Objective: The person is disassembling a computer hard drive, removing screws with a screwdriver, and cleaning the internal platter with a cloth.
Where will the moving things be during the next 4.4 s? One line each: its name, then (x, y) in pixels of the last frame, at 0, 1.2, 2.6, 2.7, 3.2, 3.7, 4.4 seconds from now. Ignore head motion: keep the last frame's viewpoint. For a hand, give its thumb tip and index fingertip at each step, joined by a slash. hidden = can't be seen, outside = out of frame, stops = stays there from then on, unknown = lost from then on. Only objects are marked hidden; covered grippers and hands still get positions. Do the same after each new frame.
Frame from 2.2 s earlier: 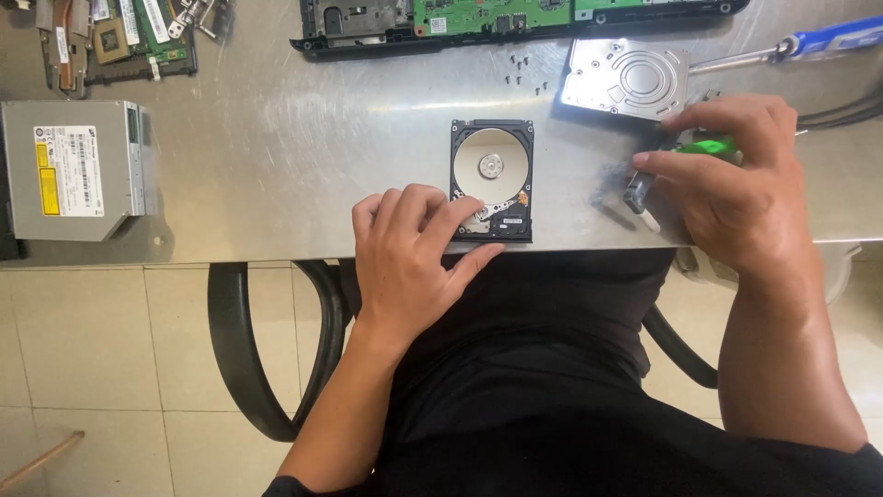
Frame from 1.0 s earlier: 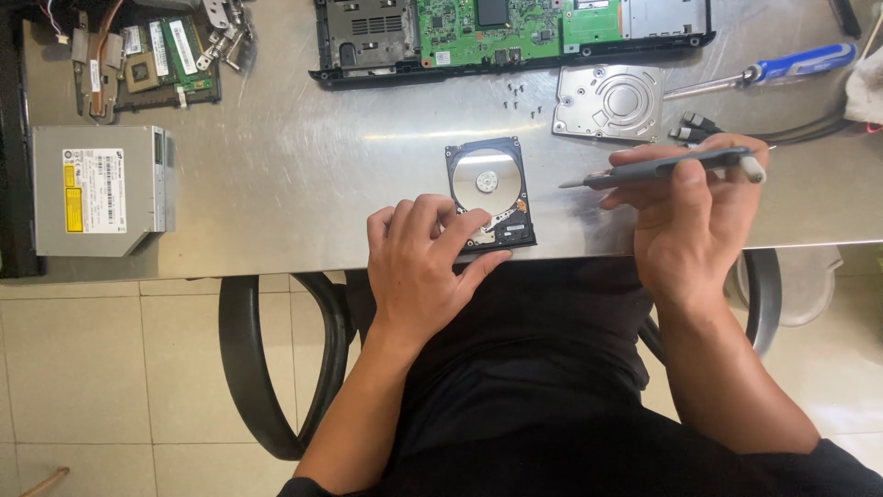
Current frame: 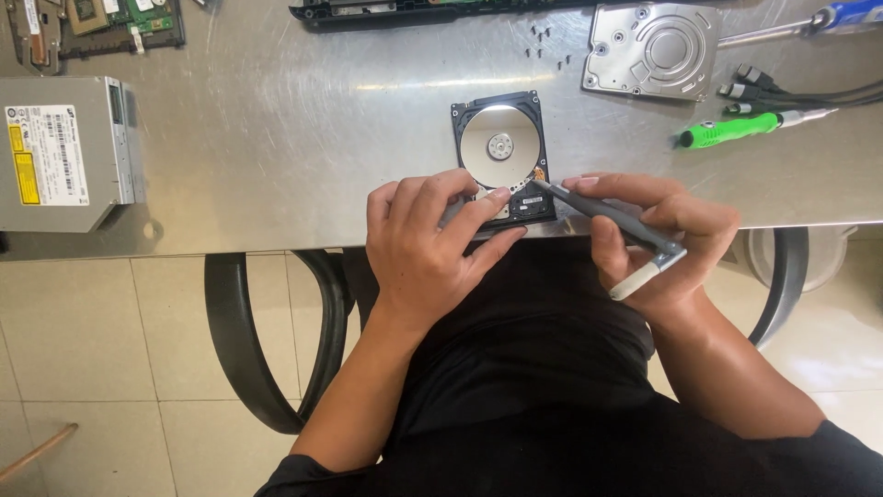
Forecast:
open hard drive: (502, 160) (506, 162) (485, 145) (520, 171) (600, 168) (618, 216) (551, 284)
gray angled brush tool: (618, 221) (665, 186) (746, 74) stops
off-white cleaning cloth: outside outside outside outside outside outside (643, 339)
left hand: (524, 214)/(503, 195) (520, 252)/(471, 103) (535, 224)/(441, 120) (541, 252)/(415, 115) (522, 169)/(566, 95) (559, 183)/(640, 111) (559, 291)/(571, 269)
right hand: (603, 225)/(664, 217) (642, 177)/(666, 189) (720, 110)/(776, 43) outside outside unknown

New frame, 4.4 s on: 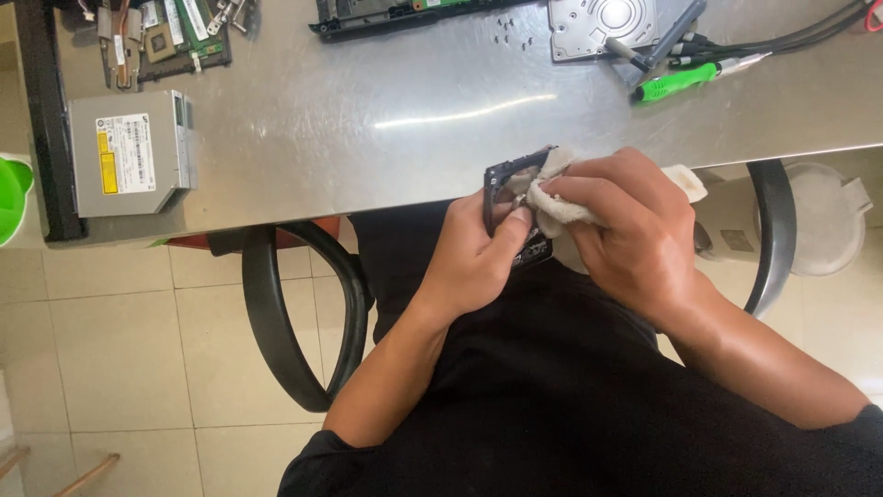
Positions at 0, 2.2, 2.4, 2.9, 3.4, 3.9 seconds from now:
open hard drive: (521, 207) (439, 134) (430, 113) (423, 80) (419, 85) (436, 90)
off-white cleaning cloth: (573, 197) outside outside outside stops
left hand: (528, 210)/(538, 194) (433, 129)/(408, 76) (428, 109)/(395, 68) (411, 78)/(369, 47) (415, 86)/(373, 44) (463, 154)/(390, 51)
right hand: (573, 189)/(546, 185) outside outside outside outside (753, 34)/(748, 9)

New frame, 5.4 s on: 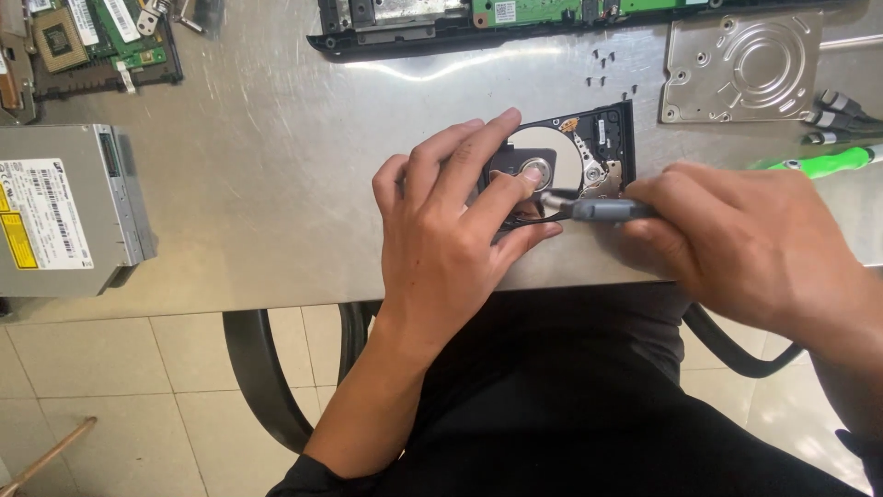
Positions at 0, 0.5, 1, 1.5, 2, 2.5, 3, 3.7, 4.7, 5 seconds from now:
gray angled brush tool: (621, 210) (611, 224) (627, 212) (643, 203) (634, 212) (630, 212) (636, 211) (629, 216) (649, 141) (638, 139)
right hand: (636, 226)/(645, 201) (617, 239)/(631, 217) (643, 230)/(658, 210) (663, 220)/(683, 208) (656, 230)/(677, 208) (654, 232)/(669, 194) (653, 229)/(667, 193) (654, 236)/(661, 199) (675, 109)/(670, 92) (673, 88)/(657, 93)

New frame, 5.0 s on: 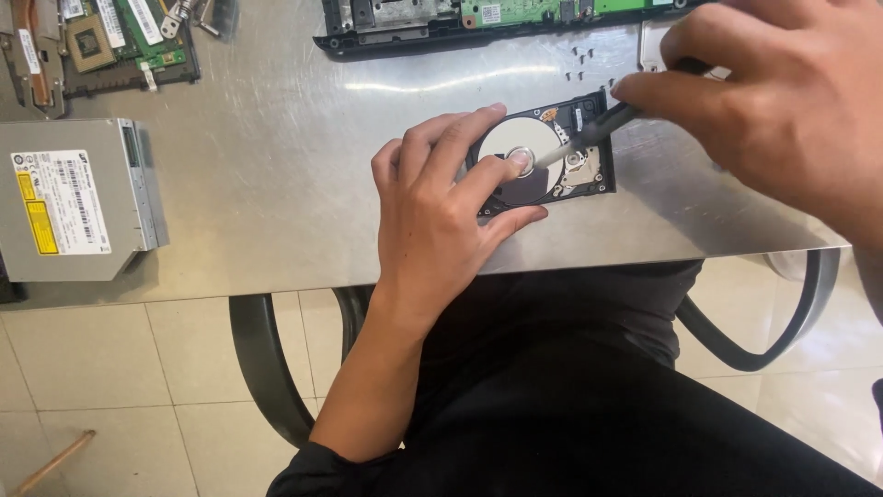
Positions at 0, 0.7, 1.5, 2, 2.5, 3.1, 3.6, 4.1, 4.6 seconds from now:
open hard drive: (541, 153) (540, 157) (539, 154) (538, 161) (538, 161) (535, 136) (535, 136) (535, 145) (536, 146)
gray angled brush tool: (614, 119) (598, 126) (665, 99) (605, 183) (636, 158) (678, 99) (669, 160) (660, 172) (665, 159)
left hand: (540, 210)/(514, 166) (542, 211)/(513, 164) (543, 211)/(522, 158) (507, 193)/(507, 185) (519, 191)/(515, 192) (550, 196)/(529, 151) (542, 185)/(521, 148) (545, 195)/(519, 152) (551, 200)/(518, 158)
right hand: (643, 71)/(629, 76) (621, 99)/(603, 78) (674, 122)/(672, 56) (610, 178)/(608, 155) (623, 169)/(612, 140) (626, 142)/(646, 103) (596, 162)/(613, 147) (591, 178)/(594, 163) (602, 176)/(607, 156)

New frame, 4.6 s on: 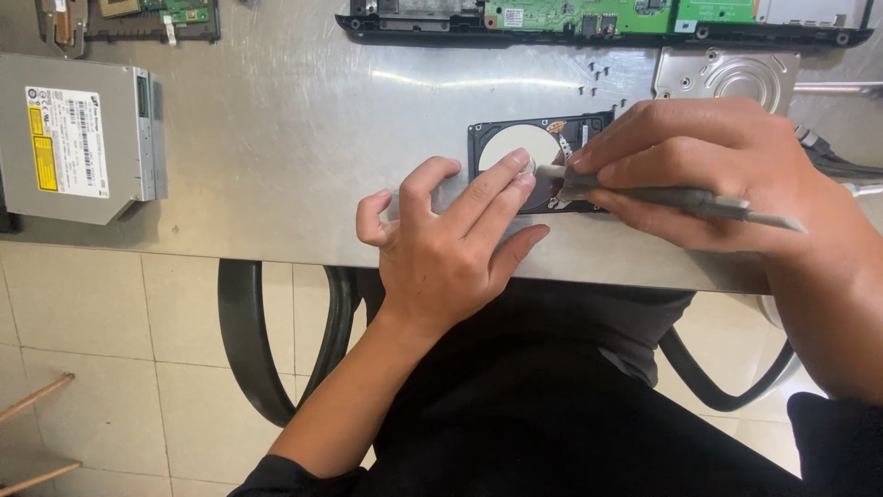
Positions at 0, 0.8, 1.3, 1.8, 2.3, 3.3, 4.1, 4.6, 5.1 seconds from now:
gray angled brush tool: (662, 196) (658, 202) (668, 191) (655, 205) (651, 207) (660, 196) (671, 136) (636, 145) (592, 125)
right hand: (599, 204)/(607, 184) (597, 189)/(600, 175) (599, 177)/(612, 163) (593, 178)/(606, 174) (587, 183)/(599, 173) (598, 184)/(599, 167) (603, 141)/(628, 128) (598, 154)/(594, 136) (568, 153)/(562, 133)

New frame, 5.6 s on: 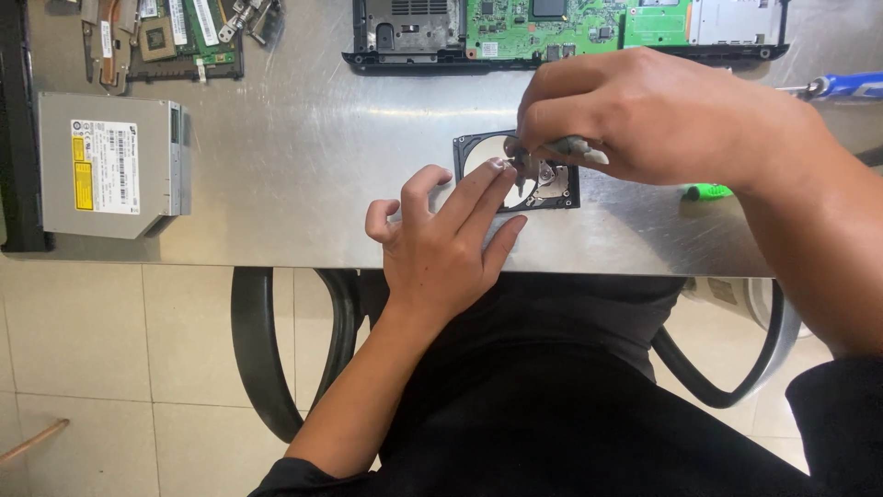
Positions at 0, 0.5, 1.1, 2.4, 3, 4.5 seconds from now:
open hard drive: (516, 171) (516, 172) (517, 171) (518, 171) (517, 170) (569, 302)
gray angled brush tool: (560, 148) (565, 147) (581, 137) (572, 156) (558, 143) hidden
left hand: (518, 203)/(505, 170) (518, 206)/(507, 175) (521, 204)/(506, 180) (521, 212)/(503, 181) (515, 210)/(501, 181) (570, 351)/(443, 226)
right hand: (538, 156)/(532, 144) (568, 110)/(539, 131) (546, 134)/(547, 127) (535, 154)/(534, 145) (536, 122)/(530, 119) (857, 185)/outside

